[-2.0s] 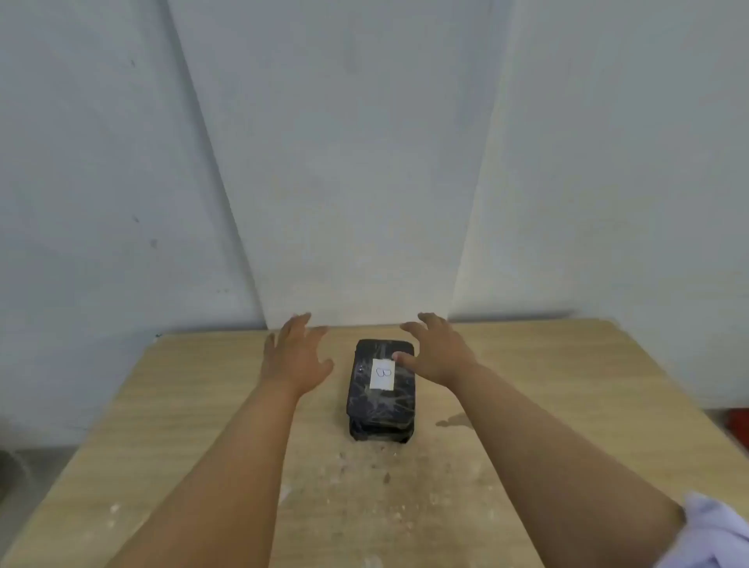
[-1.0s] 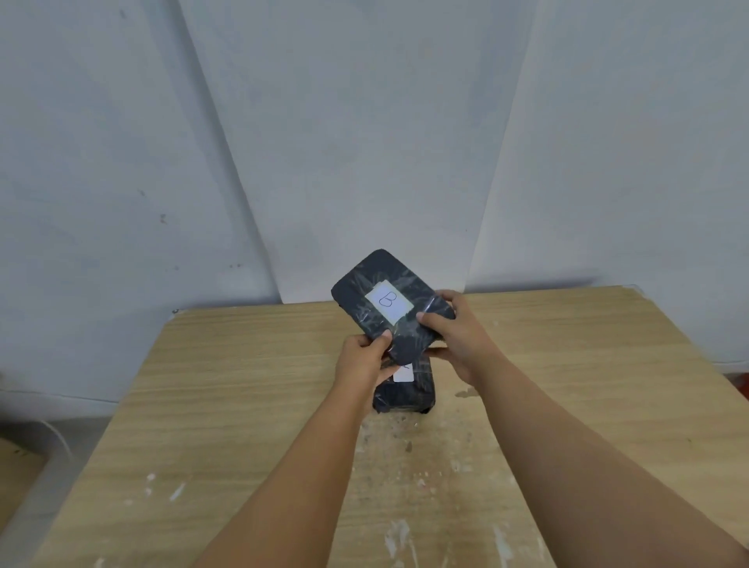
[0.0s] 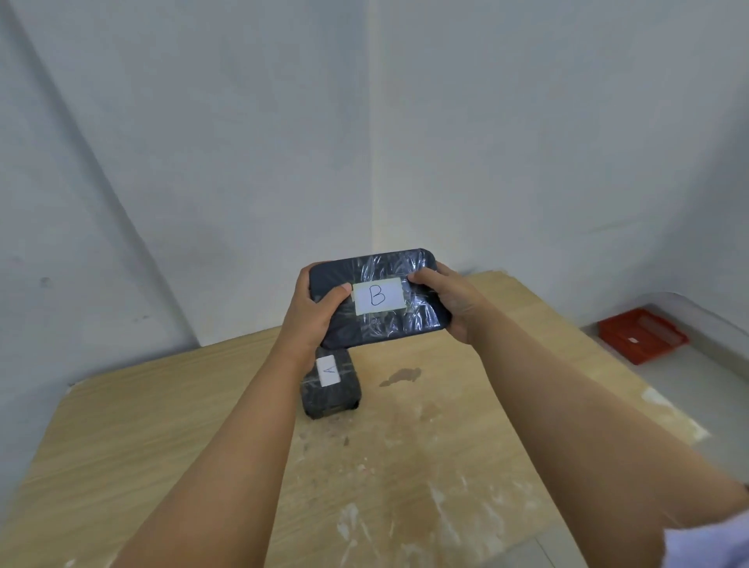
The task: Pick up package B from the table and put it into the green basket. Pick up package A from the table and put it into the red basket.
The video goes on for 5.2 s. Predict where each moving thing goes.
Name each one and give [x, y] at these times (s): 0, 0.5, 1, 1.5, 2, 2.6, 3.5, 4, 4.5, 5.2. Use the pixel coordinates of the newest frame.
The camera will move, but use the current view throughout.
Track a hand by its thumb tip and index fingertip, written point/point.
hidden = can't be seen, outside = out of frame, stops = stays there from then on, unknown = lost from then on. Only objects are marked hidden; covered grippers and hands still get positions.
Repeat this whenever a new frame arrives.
black wrapped package labeled B: [379, 297] [639, 297] outside outside [702, 229] [585, 308] [534, 366] [555, 352] [555, 352] hidden
left hand: [349, 281]/[335, 264] [610, 281]/[599, 265] outside outside/[732, 223] [685, 225]/[656, 230] [577, 318]/[567, 317] [531, 373]/[519, 369] [564, 318]/[553, 313] [645, 240]/[622, 230] [600, 355]/[566, 335]
right hand: [408, 280]/[407, 275] [680, 287]/[675, 281] outside outside [717, 223]/[707, 220] [599, 301]/[593, 300] [547, 361]/[543, 359] [592, 293]/[582, 288] [668, 211]/[647, 202] [634, 276]/[608, 261]

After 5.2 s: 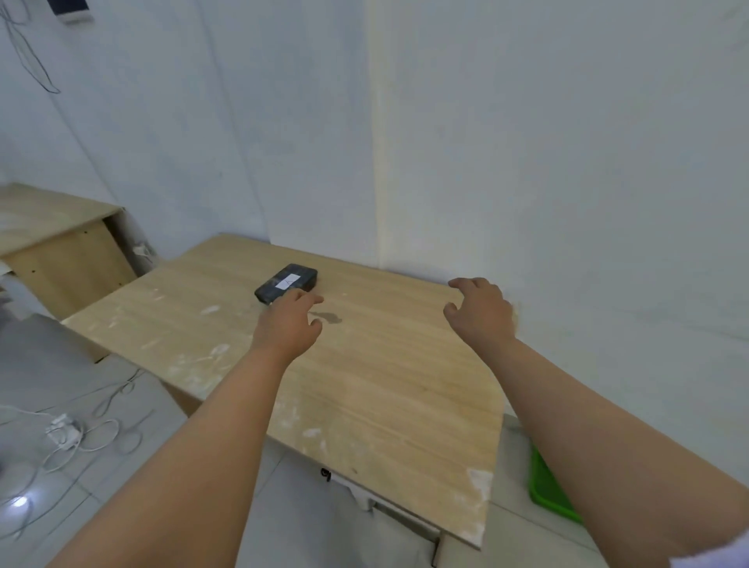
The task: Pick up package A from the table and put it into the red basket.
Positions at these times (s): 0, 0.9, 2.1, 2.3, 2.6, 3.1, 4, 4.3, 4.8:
black wrapped package labeled A: [287, 283] [287, 283] [283, 232] [279, 206] [273, 196] [305, 221] [692, 471] outside outside
left hand: [316, 317]/[319, 295] [240, 280]/[247, 270] [266, 220]/[264, 224] [265, 196]/[266, 195] [260, 193]/[259, 183] [292, 215]/[295, 200] [658, 437]/[651, 392] outside outside
right hand: [451, 304]/[453, 284] [303, 266]/[311, 259] [303, 232]/[309, 238] [301, 212]/[305, 218] [296, 200]/[300, 206] [326, 230]/[331, 238] outside outside outside

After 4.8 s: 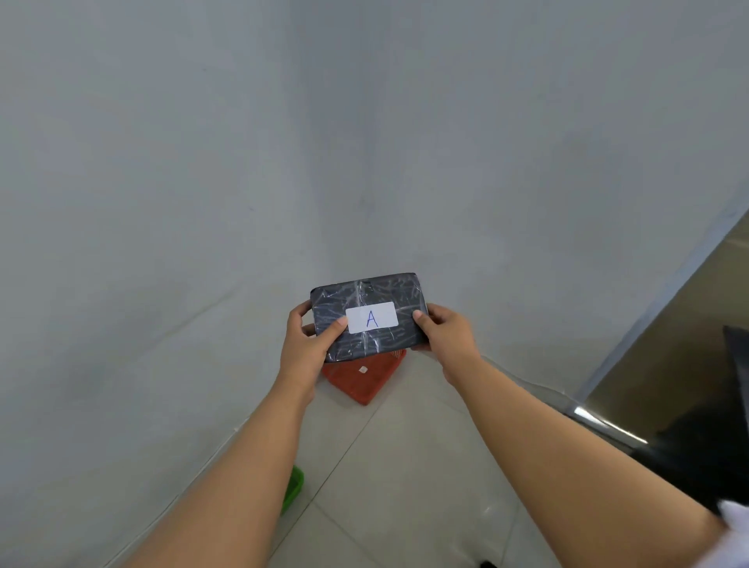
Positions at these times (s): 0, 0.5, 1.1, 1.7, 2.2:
black wrapped package labeled A: [370, 317] [392, 251] [367, 270] [355, 352] [353, 362]
left hand: [347, 319]/[317, 300] [378, 253]/[350, 250] [359, 272]/[340, 276] [349, 361]/[342, 359] [347, 372]/[341, 370]
right hand: [414, 313]/[407, 310] [420, 242]/[413, 244] [385, 258]/[381, 260] [368, 342]/[366, 343] [366, 352]/[364, 353]

